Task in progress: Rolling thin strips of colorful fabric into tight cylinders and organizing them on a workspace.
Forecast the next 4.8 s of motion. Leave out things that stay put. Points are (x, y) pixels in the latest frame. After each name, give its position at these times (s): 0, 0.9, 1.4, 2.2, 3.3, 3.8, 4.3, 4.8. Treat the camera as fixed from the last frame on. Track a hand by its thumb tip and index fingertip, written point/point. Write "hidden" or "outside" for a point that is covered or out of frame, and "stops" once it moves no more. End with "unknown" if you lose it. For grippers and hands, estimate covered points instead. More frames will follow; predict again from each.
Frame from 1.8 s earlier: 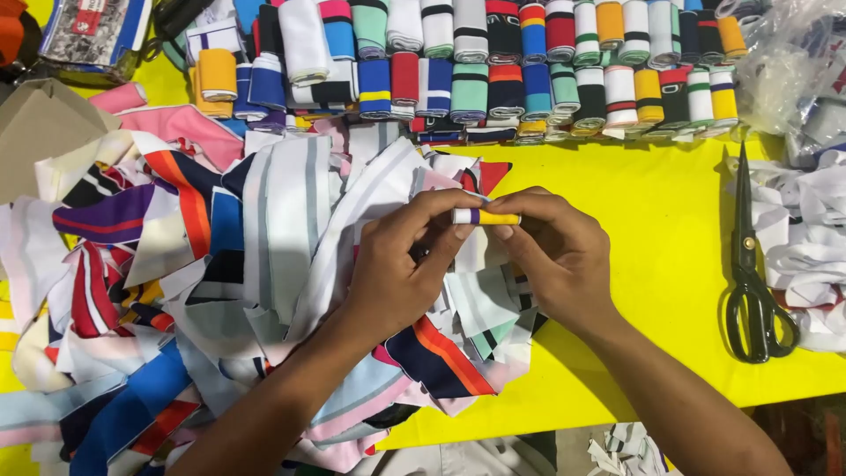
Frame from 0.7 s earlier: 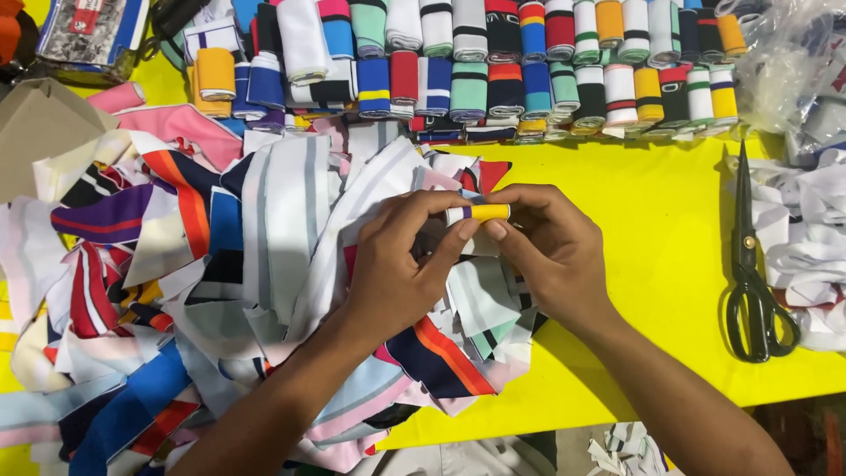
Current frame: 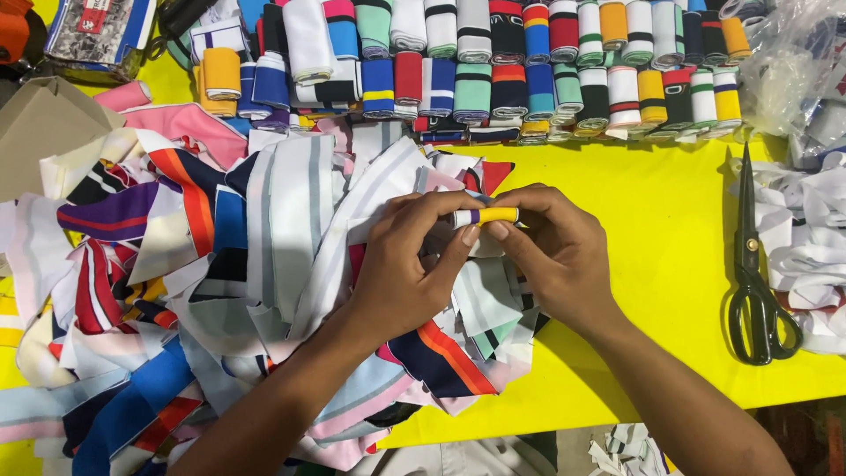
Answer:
left hand: (468, 228)/(478, 208) (459, 222)/(475, 201) (458, 228)/(475, 195) (469, 221)/(475, 204) (469, 228)/(479, 210) (467, 226)/(477, 206) (463, 228)/(475, 211) (434, 212)/(478, 198)

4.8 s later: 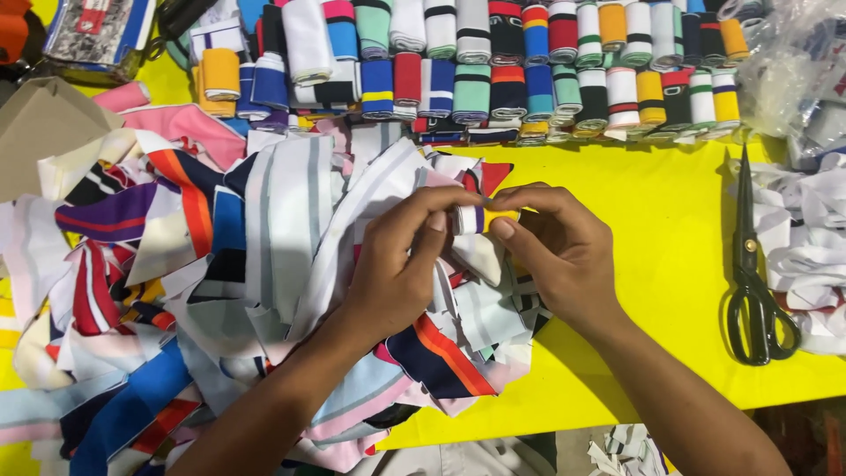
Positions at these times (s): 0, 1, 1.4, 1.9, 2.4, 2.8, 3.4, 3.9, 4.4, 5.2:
left hand: (434, 212)/(479, 198) (466, 226)/(475, 207) (464, 225)/(478, 208) (467, 227)/(478, 209) (467, 226)/(481, 208) (466, 228)/(478, 211) (467, 228)/(478, 211) (468, 228)/(479, 214) (475, 230)/(484, 215) (464, 229)/(474, 208)

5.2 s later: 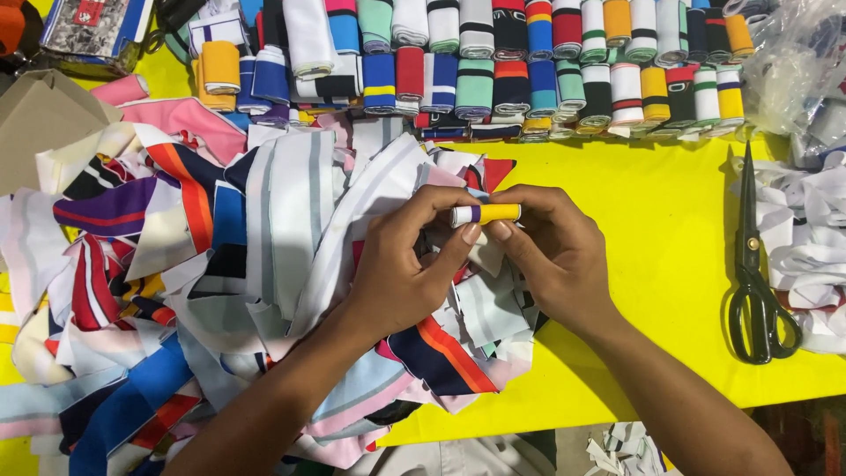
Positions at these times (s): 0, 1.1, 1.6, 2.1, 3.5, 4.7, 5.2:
yellow, purple and white fabric strip: (486, 213) (487, 210) (487, 215) (490, 215) (550, 235) (485, 211) (484, 219)
left hand: (467, 225)/(477, 205) (476, 224)/(478, 203) (478, 226)/(481, 206) (473, 224)/(479, 207) (496, 252)/(497, 221) (463, 219)/(469, 196) (463, 225)/(473, 204)
right hand: (502, 230)/(499, 196) (506, 225)/(502, 190) (501, 227)/(491, 201) (503, 228)/(496, 199) (570, 235)/(579, 213) (503, 227)/(493, 195) (500, 230)/(495, 202)

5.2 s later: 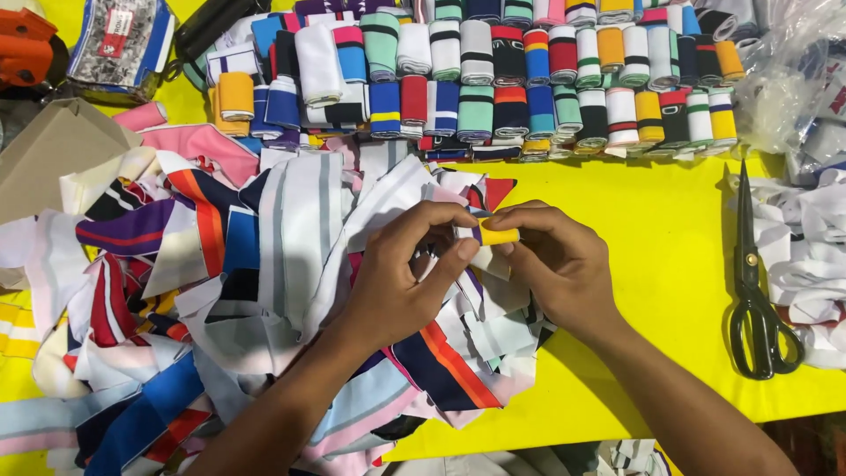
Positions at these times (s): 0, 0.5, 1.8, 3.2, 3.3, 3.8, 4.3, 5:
left hand: (467, 242)/(477, 222) (471, 245)/(475, 221) (475, 247)/(482, 223) (479, 258)/(475, 207) (472, 247)/(475, 212) (465, 236)/(474, 211) (467, 245)/(476, 223) (466, 250)/(478, 226)
right hand: (503, 245)/(498, 219) (505, 244)/(503, 204) (505, 247)/(499, 220) (512, 247)/(502, 224) (507, 245)/(497, 228) (501, 243)/(499, 190) (504, 245)/(499, 212) (499, 254)/(492, 220)

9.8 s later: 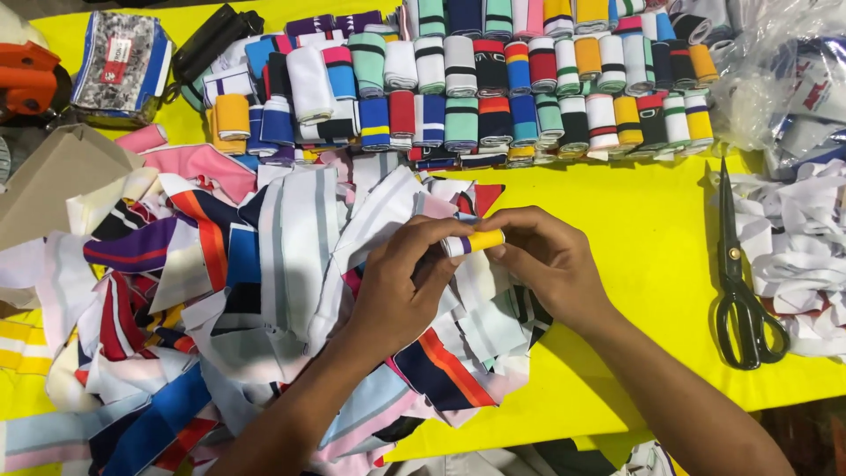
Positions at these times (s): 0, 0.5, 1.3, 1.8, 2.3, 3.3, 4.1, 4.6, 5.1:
left hand: (450, 249)/(470, 228) (464, 251)/(461, 221) (458, 252)/(460, 224) (450, 251)/(463, 223) (450, 255)/(458, 221) (465, 262)/(461, 229) (452, 258)/(459, 228) stops
right hand: (494, 247)/(482, 221) (496, 246)/(495, 199) (486, 254)/(476, 222) (488, 252)/(480, 219) (492, 255)/(481, 229) (488, 256)/(476, 229) (489, 252)/(480, 221) (489, 258)/(484, 224) (494, 262)/(493, 231)

